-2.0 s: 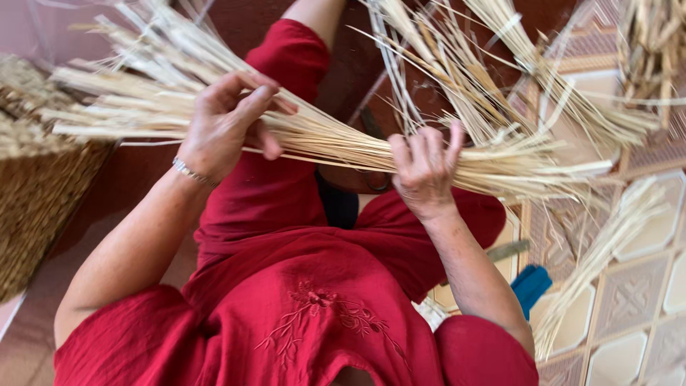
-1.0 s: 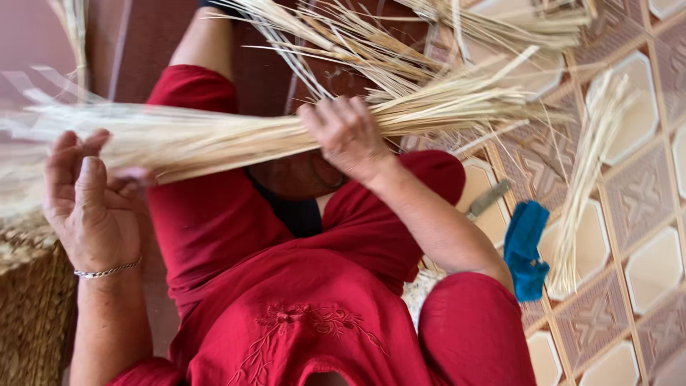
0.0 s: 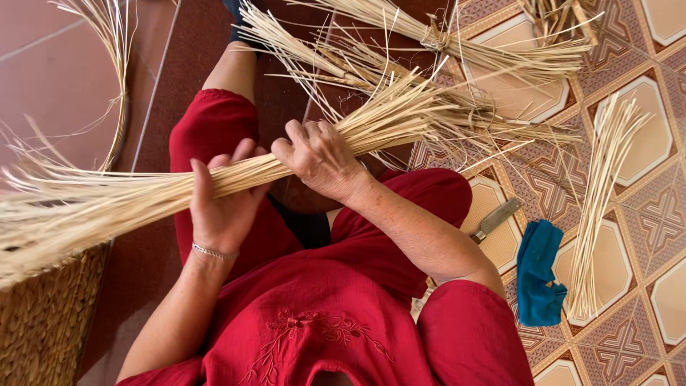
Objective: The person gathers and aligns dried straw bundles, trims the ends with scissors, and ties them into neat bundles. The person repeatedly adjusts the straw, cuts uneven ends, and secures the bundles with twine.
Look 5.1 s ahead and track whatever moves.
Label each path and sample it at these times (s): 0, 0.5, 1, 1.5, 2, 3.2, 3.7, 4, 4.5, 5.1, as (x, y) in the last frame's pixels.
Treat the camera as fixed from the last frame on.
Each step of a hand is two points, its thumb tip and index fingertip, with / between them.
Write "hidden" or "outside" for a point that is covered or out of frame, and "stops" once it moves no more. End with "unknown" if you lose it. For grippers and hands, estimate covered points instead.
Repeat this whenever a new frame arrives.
left hand: (203, 168)/(233, 166) (271, 191)/(253, 108) (275, 183)/(270, 169) (272, 200)/(269, 172) (269, 197)/(267, 178) (268, 199)/(270, 168) (267, 204)/(272, 187) (264, 205)/(271, 179) (265, 192)/(263, 171) (269, 192)/(264, 165)
right hand: (287, 139)/(295, 147) (271, 155)/(275, 160) (475, 101)/(502, 84) (473, 62)/(471, 58) (470, 72)/(477, 67) (444, 98)/(405, 51) (511, 60)/(466, 6) (461, 71)/(411, 29) (402, 90)/(414, 43) (410, 102)/(417, 100)

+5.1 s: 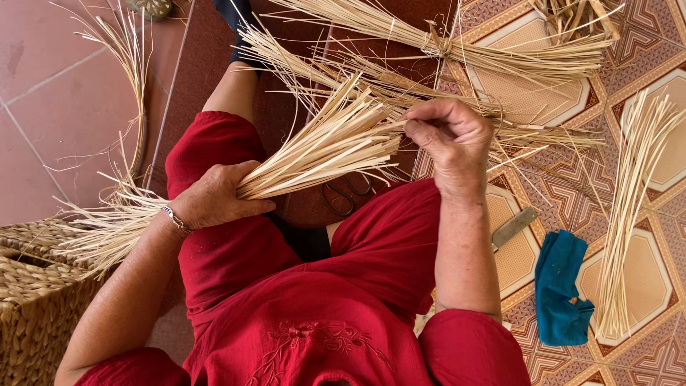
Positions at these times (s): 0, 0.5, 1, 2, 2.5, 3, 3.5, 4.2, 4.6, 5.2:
large bundle of long pale straw strips: (244, 188) (243, 186) (244, 185) (226, 194) (225, 195) (235, 193) (250, 184) (245, 180) (241, 182) (197, 204)
left hand: (272, 208)/(267, 181) (272, 197)/(265, 180) (273, 199)/(264, 179) (280, 188)/(271, 167) (280, 187)/(271, 169) (276, 188)/(271, 171) (268, 207)/(269, 184) (256, 210)/(267, 192) (255, 208)/(268, 187) (280, 188)/(268, 169)
right hand: (408, 117)/(414, 114) (391, 122)/(385, 109) (379, 114)/(384, 117) (338, 131)/(342, 130) (354, 119)/(358, 123) (359, 104)/(365, 69) (429, 96)/(386, 46) (473, 78)/(421, 34) (429, 101)/(375, 63) (311, 200)/(323, 142)

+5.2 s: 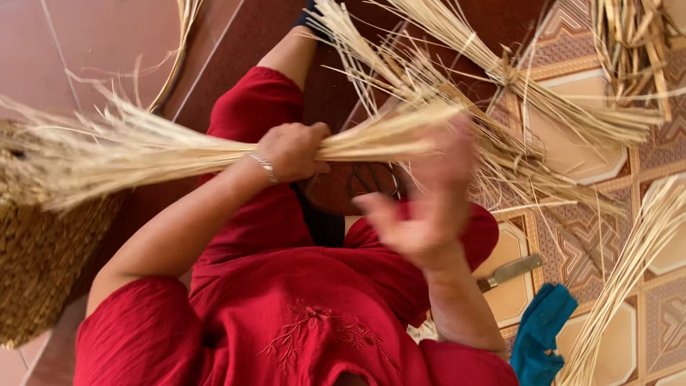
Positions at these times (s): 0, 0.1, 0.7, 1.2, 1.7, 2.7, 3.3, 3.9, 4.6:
large bundle of long pale straw strips: (241, 155) (226, 143) (250, 107) (254, 119) (329, 76) (313, 83) (296, 100) (343, 86) (309, 100)
left hand: (327, 168)/(320, 145) (334, 170)/(331, 156) (334, 222)/(327, 214) (239, 140)/(246, 146) (260, 146)/(271, 157) (274, 98)/(280, 79) (268, 93)/(259, 89) (115, 124)/(108, 120) (253, 81)/(231, 45)
right hand: (386, 195)/(432, 146) (343, 197)/(347, 146) (341, 186)/(347, 160) (345, 185)/(355, 165) (377, 133)/(362, 151) (377, 154)/(365, 171) (374, 168)/(381, 187) (396, 168)/(392, 178) (390, 168)/(385, 190)

